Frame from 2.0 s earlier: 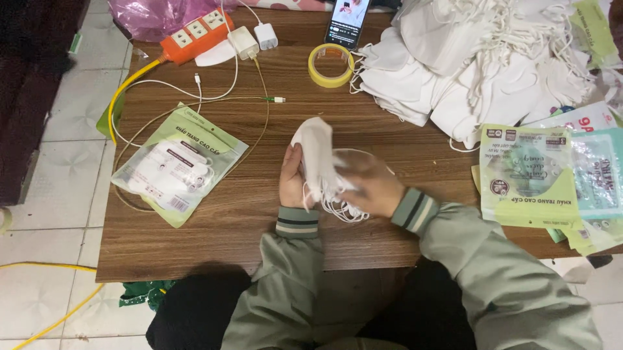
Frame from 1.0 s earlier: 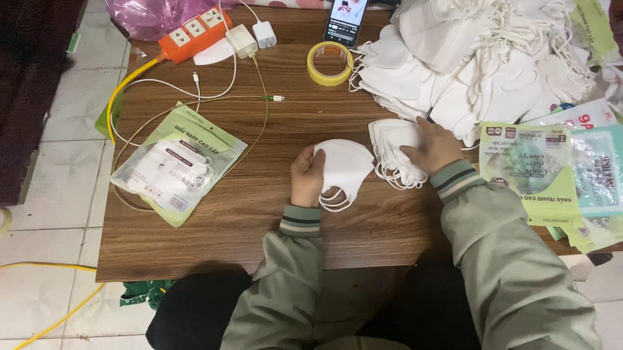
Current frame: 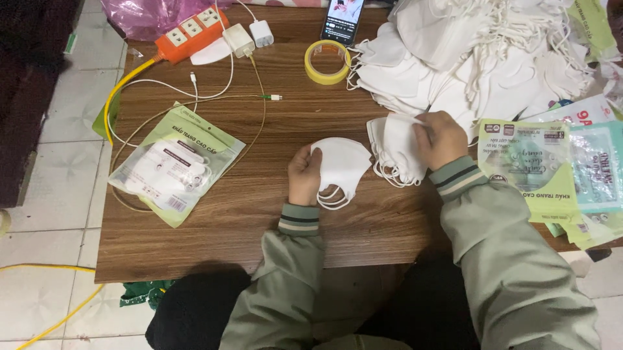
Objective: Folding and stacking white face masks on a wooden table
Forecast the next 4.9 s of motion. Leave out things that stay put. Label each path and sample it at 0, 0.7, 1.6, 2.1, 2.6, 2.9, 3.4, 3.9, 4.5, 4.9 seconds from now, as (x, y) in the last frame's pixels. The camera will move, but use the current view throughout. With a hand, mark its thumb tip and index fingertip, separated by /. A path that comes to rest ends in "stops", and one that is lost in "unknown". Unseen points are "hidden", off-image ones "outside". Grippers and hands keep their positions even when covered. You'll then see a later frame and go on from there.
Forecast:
stack of white face masks: (342, 165) (335, 163) (356, 179) (354, 173) (354, 172) (353, 172) (352, 170) stops
white face mask: (403, 145) (377, 169) (365, 176) (359, 170) (358, 170) (356, 170) stops
left hand: (318, 149)/(322, 145) (322, 147)/(328, 143) (344, 156)/(348, 148) (334, 153)/(338, 148) (335, 151)/(338, 147) (333, 152)/(336, 147) stops
right hand: (417, 125)/(418, 117) (380, 145)/(381, 143) (364, 153)/(364, 153) (394, 150)/(409, 123) (395, 149)/(409, 120) (393, 150)/(409, 120) (395, 149)/(407, 116) (395, 149)/(408, 120) (396, 150)/(407, 120) (396, 150)/(405, 125)

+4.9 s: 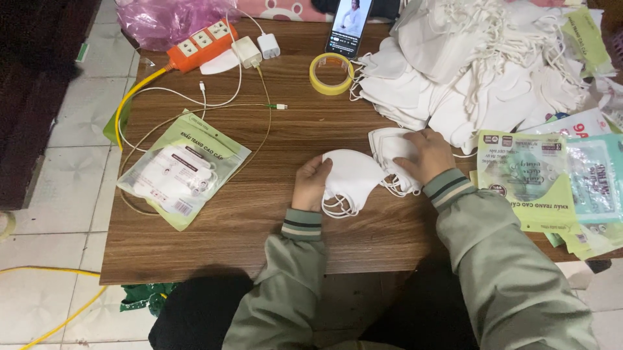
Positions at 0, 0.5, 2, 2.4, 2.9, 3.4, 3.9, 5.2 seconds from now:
white face mask: (396, 150) (396, 149) (364, 185) (347, 166) (351, 175) (348, 174) (348, 174) hidden
white face mask: hidden hidden (399, 149) (399, 149) (399, 149) (397, 151) (399, 156) (363, 190)
left hand: (332, 159)/(334, 155) (332, 158)/(335, 154) (348, 166)/(350, 158) (322, 157)/(315, 137) (334, 167)/(335, 156) (329, 165)/(334, 156) (330, 166)/(335, 157) (348, 166)/(351, 169)
right hand: (397, 159)/(406, 135) (398, 158)/(405, 135) (363, 166)/(364, 164) (395, 157)/(404, 136) (396, 160)/(410, 129) (398, 160)/(410, 142) (397, 162)/(408, 143) (362, 172)/(364, 163)

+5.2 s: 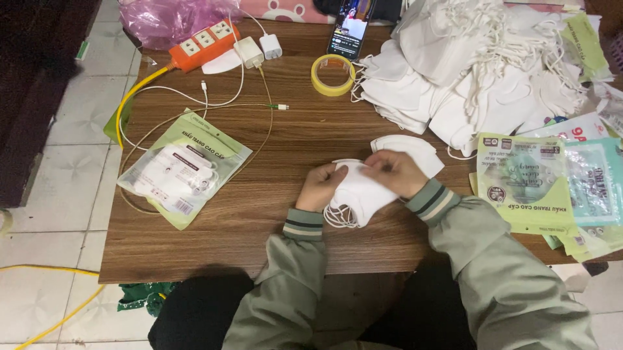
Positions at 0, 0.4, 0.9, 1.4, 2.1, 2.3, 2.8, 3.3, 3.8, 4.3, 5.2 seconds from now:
stack of white face masks: (352, 191) (353, 187) (353, 186) (353, 184) (350, 180) (358, 185) (360, 181) (356, 179) (355, 178) (347, 179) (356, 177)
white face mask: (365, 191) (357, 186) (356, 184) (357, 181) hidden hidden hidden hidden hidden hidden hidden
white face mask: (408, 150) (408, 150) (408, 150) (401, 157) (379, 173) (375, 177) (368, 174) (361, 172) (358, 173) hidden hidden
white face mask: hidden hidden hidden hidden hidden hidden hidden (394, 151) (396, 153) (380, 171) (360, 174)
left hand: (350, 167)/(352, 170) (343, 163)/(344, 165) (341, 164)/(343, 165) (341, 162)/(343, 163) (341, 152)/(353, 151) (352, 158)/(364, 157) (345, 161)/(355, 161) (336, 154)/(344, 155) stops
right hand: (363, 172)/(365, 164) (394, 166)/(408, 138) (393, 165)/(411, 141) (400, 161)/(408, 140) (379, 157)/(381, 152) (374, 162)/(375, 157) (381, 150)/(379, 149) (390, 164)/(405, 134) (400, 161)/(409, 139) (383, 159)/(387, 154) (391, 159)/(403, 137)

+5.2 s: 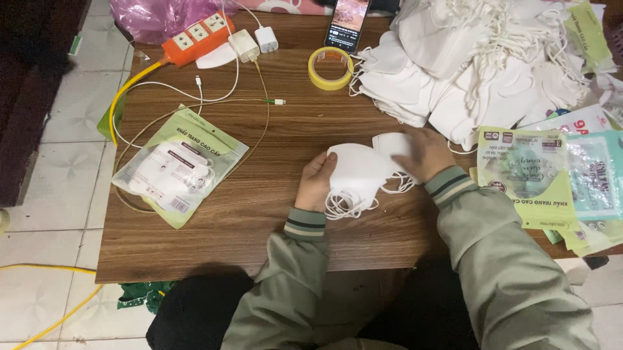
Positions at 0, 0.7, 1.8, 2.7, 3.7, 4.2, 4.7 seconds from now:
stack of white face masks: (356, 175) (353, 177) (358, 177) (354, 177) (355, 176) (355, 177) (410, 142)
small stack of white face masks: (393, 149) (393, 149) (393, 149) (393, 149) (393, 149) (398, 139) (329, 151)
white face mask: (393, 148) (406, 144) (365, 173) (356, 173) hidden hidden hidden
white face mask: hidden hidden (388, 147) (401, 137) (358, 171) (357, 173) hidden
left hand: (335, 152)/(344, 153) (335, 152)/(343, 155) (341, 155)/(347, 153) (338, 154)/(345, 154) (338, 161)/(328, 138) (343, 162)/(347, 154) (306, 147)/(307, 136)
right hand: (392, 155)/(404, 132) (417, 131)/(421, 121) (391, 143)/(396, 136) (421, 122)/(426, 117) (395, 152)/(412, 126) (399, 140)/(408, 126) (371, 148)/(375, 144)

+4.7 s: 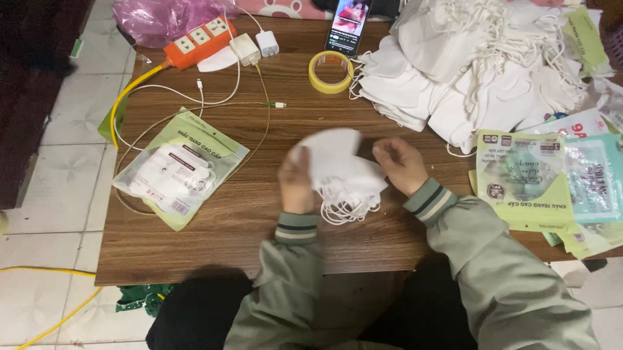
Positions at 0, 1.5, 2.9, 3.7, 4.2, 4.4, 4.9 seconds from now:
small stack of white face masks: (329, 154) (337, 171) (355, 178) (349, 181) (358, 183) stops
white face mask: hidden (376, 173) (359, 176) hidden hidden hidden hidden
white face mask: hidden hidden (406, 149) (370, 182) (365, 181) (360, 178) (360, 179)
left hand: (305, 149)/(306, 138) (331, 155)/(339, 151) (336, 159)/(341, 157) (341, 160)/(348, 156) stops
right hand: (370, 151)/(373, 146) (385, 154)/(385, 147) (397, 158)/(417, 137) (363, 172)/(370, 168) (364, 162)/(367, 159) (401, 145)/(412, 131) (403, 156)/(422, 127)

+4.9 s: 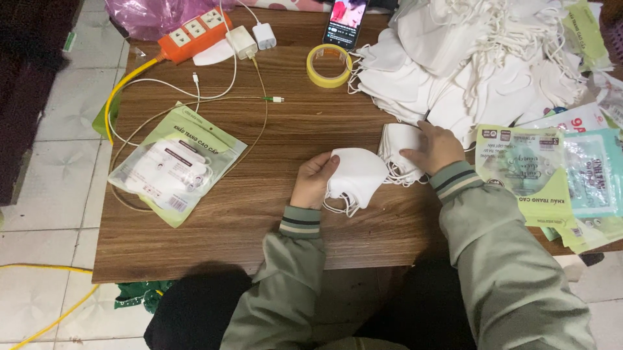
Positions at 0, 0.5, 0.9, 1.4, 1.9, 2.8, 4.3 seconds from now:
small stack of white face masks: (355, 176) (353, 174) (341, 173) (346, 173) (354, 175) (349, 171) (353, 174)
white face mask: (404, 146) (404, 146) (376, 163) (359, 174) (357, 172) (349, 169) hidden
right hand: (402, 152)/(421, 122) (403, 150)/(416, 133) (374, 164)/(376, 146) (357, 174)/(362, 164) (353, 172)/(358, 162) (406, 149)/(419, 122) (401, 152)/(418, 121)

